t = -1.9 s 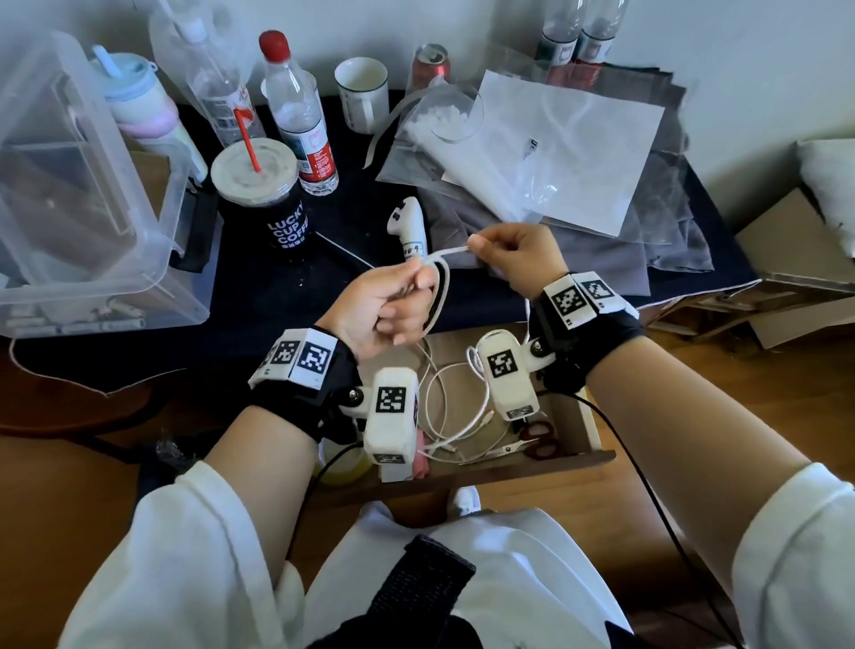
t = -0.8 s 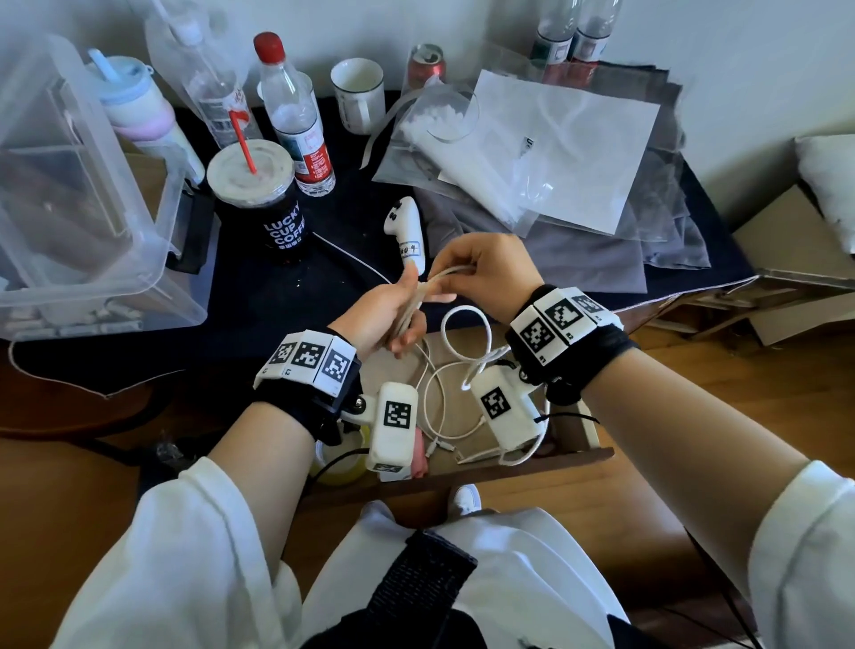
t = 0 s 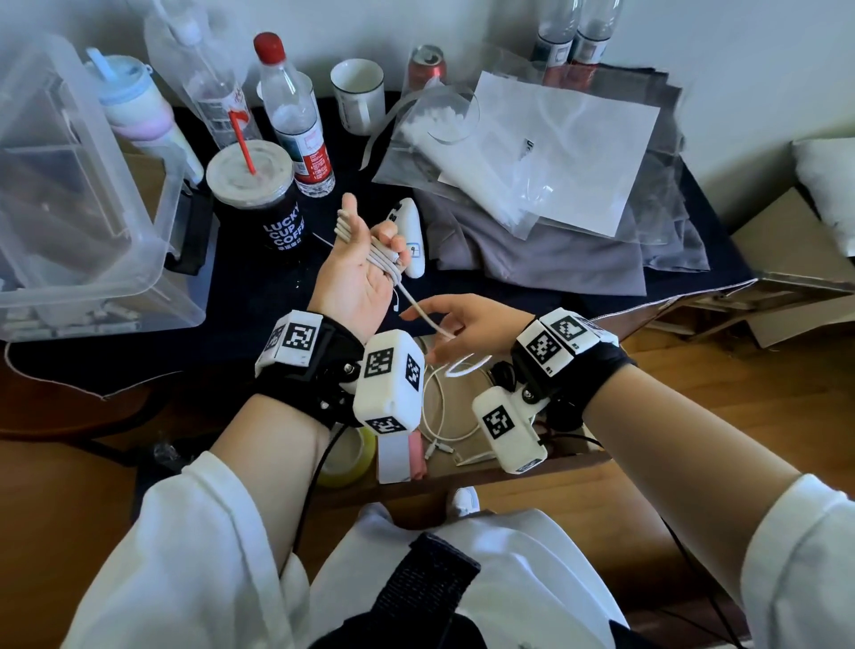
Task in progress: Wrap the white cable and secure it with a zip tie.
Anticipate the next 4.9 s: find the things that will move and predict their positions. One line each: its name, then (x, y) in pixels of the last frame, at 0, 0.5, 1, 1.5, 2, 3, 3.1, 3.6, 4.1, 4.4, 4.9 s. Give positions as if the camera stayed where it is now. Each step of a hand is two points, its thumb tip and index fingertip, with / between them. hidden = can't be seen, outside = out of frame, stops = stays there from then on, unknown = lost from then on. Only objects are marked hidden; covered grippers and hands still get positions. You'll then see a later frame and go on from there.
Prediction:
white cable: (382, 260) (406, 299) (436, 311) (432, 294) (417, 287) (412, 290) (407, 286) (400, 291) (390, 280) (398, 280) (406, 283)
left hand: (356, 217)/(358, 192) (423, 284)/(428, 267) (436, 283)/(424, 321) (410, 274)/(409, 306) (389, 267)/(389, 297) (392, 272)/(382, 294) (391, 262)/(386, 287) (382, 257)/(390, 283) (376, 273)/(369, 288) (383, 277)/(372, 286) (395, 258)/(391, 284)
right hand: (425, 359)/(401, 321) (430, 321)/(421, 319) (443, 307)/(432, 291) (472, 269)/(469, 283) (461, 272)/(468, 274) (451, 271)/(448, 269) (453, 270)/(446, 267) (440, 309)/(438, 312) (444, 245)/(475, 278) (479, 290)/(476, 237) (432, 282)/(450, 269)

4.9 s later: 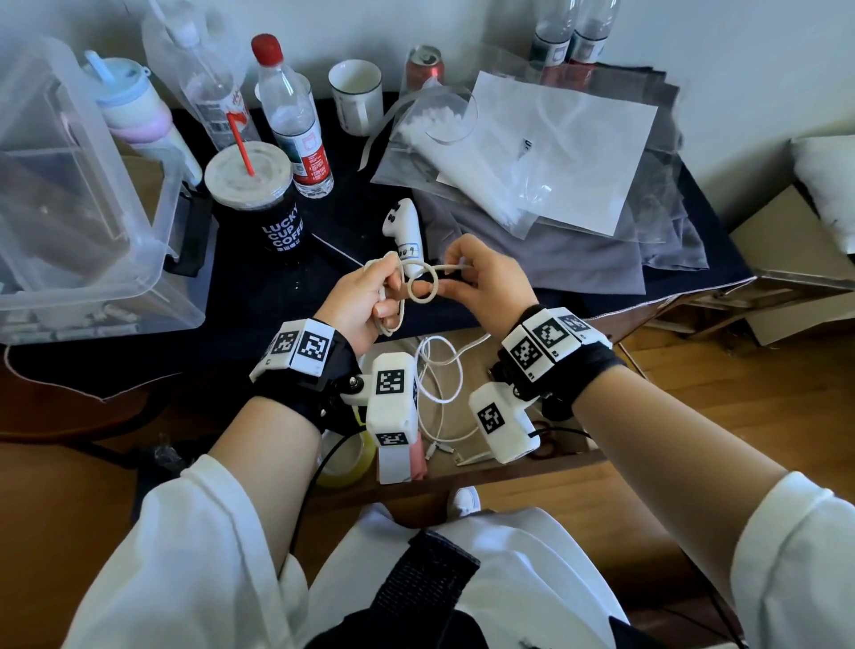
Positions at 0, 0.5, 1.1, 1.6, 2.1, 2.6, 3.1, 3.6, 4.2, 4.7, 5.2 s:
white cable: (405, 284) (429, 289) (390, 288) (407, 266) (421, 295) (433, 310) (419, 304) (384, 280) (403, 330) (422, 297) (392, 289)
left hand: (394, 258)/(390, 284) (422, 254)/(419, 284) (373, 261)/(376, 288) (386, 232)/(402, 243) (408, 266)/(417, 265) (413, 272)/(438, 279) (404, 256)/(407, 281) (379, 256)/(377, 234) (424, 318)/(445, 317) (417, 269)/(445, 279) (394, 260)/(392, 232)
right hand: (431, 282)/(449, 269) (443, 279)/(442, 280) (472, 224)/(478, 275) (442, 292)/(438, 313) (439, 272)/(433, 254) (432, 277)/(424, 270) (446, 258)/(441, 249) (416, 328)/(399, 323) (408, 323)/(423, 314) (455, 260)/(442, 261) (410, 340)/(407, 344)

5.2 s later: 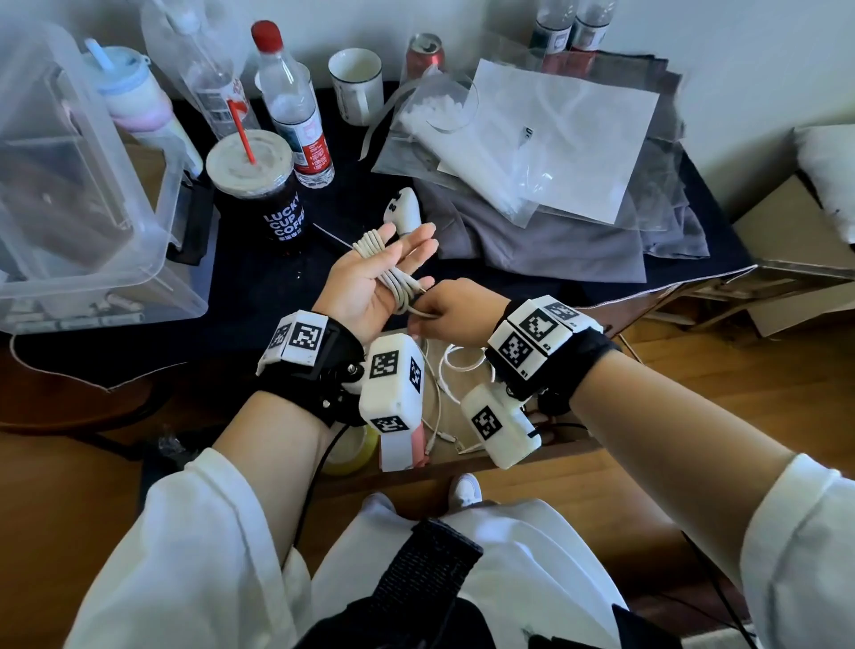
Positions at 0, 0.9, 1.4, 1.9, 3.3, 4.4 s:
white cable: (394, 276) (426, 292) (386, 268) (400, 306) (400, 319) (390, 311)
left hand: (395, 246)/(393, 219) (409, 249)/(453, 272) (375, 220)/(395, 215) (420, 272)/(436, 277) (414, 282)/(451, 332) (410, 265)/(423, 297)
right hand: (412, 326)/(409, 331) (427, 253)/(427, 267) (402, 315)/(408, 330) (411, 319)/(416, 317) (402, 277)/(404, 275) (397, 292)/(400, 289)

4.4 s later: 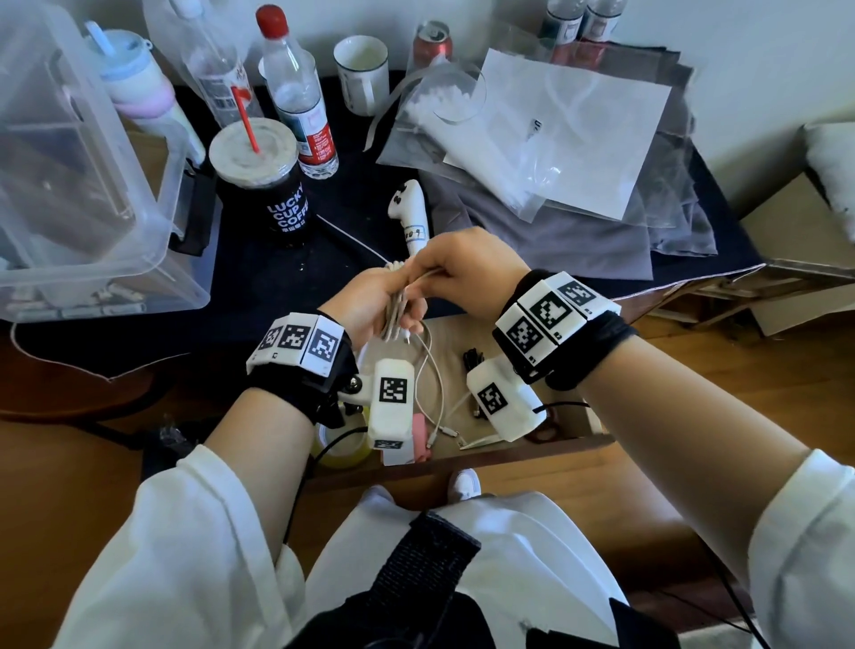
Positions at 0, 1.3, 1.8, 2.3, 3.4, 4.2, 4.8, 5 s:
white cable: (395, 305) (392, 269) (426, 281) (420, 280) (440, 269) (412, 283) (407, 291) (401, 291)
left hand: (416, 259)/(429, 292) (409, 237)/(427, 233) (405, 212)/(455, 272) (391, 218)/(439, 265) (442, 287)/(440, 269) (451, 330)/(439, 310) (442, 337)/(441, 329) (418, 304)/(422, 317)
right hand: (403, 286)/(406, 283) (411, 291)/(417, 301) (401, 275)/(420, 232) (389, 259)/(418, 251) (428, 238)/(434, 231) (397, 259)/(386, 250) (375, 288)/(394, 281) (385, 279)/(398, 271)

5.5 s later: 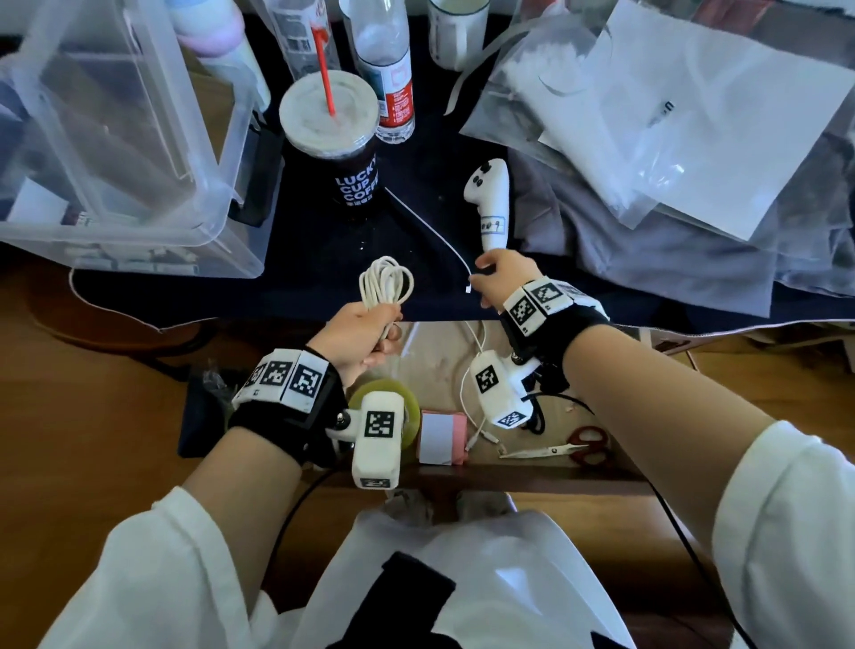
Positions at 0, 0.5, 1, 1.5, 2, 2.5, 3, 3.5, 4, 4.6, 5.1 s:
white cable: (386, 294) (369, 303) (434, 297) (477, 284) (469, 276) (486, 268) (462, 251) (426, 249) (410, 262) (428, 269) (431, 267)
white zip tie: (433, 231) (422, 234) (502, 169) (700, 176) (685, 290) (662, 316) (617, 279) (559, 279) (536, 278) (513, 303) (545, 301)
left hand: (396, 307)/(396, 317) (381, 314)/(382, 327) (449, 310)/(447, 325) (491, 300)/(491, 313) (486, 294)/(487, 306) (509, 288)/(513, 299) (488, 271)/(487, 279) (452, 271)/(450, 276) (437, 280)/(433, 284) (454, 288)/(450, 294) (454, 287)/(455, 297)
right hand: (470, 275)/(474, 264) (469, 282)/(470, 293) (519, 284)/(510, 264) (567, 262)/(558, 277) (547, 273)/(544, 273) (518, 288)/(518, 280) (526, 275)/(515, 266) (566, 265)/(577, 256) (588, 255)/(592, 274) (505, 302)/(513, 294) (539, 294)/(542, 305)

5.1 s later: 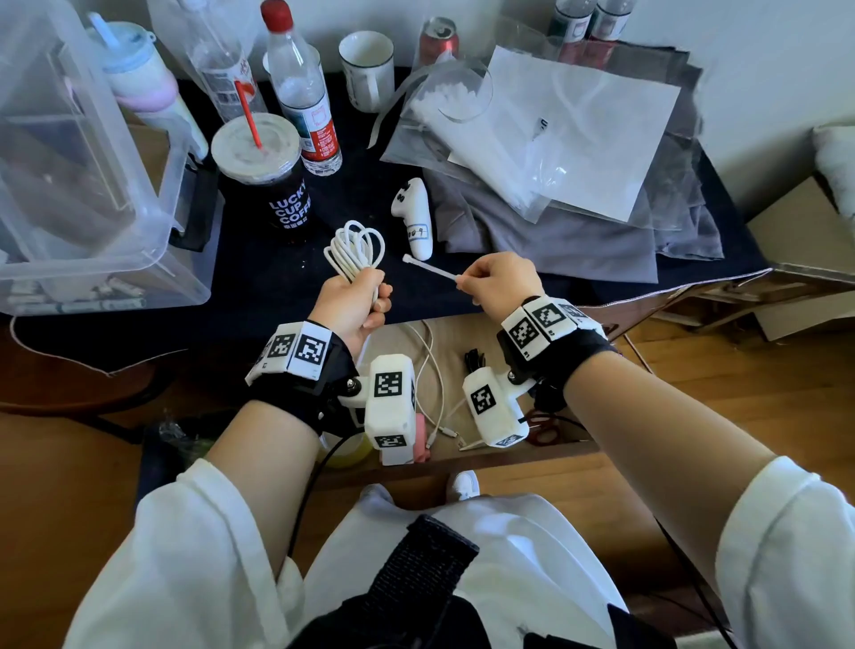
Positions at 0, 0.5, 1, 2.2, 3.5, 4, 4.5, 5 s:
white cable: (355, 261) (423, 274) (423, 267) (389, 264) (406, 280) (411, 278) (408, 268) (408, 270)
white zip tie: (457, 278) (446, 289) (436, 287) (417, 287) (421, 289) (422, 286) (413, 274) (414, 277)
left hand: (379, 277)/(379, 283) (429, 297)/(434, 299) (427, 292)/(424, 294) (399, 287)/(416, 282) (425, 304)/(425, 310) (420, 307)/(428, 309) (421, 295)/(430, 300) (418, 299)/(427, 304)
right hand: (455, 276)/(458, 285) (437, 286)/(432, 286) (433, 295)/(437, 295) (421, 241)/(424, 268) (410, 276)/(419, 296) (425, 274)/(438, 287) (419, 268)/(432, 286) (420, 272)/(433, 291)

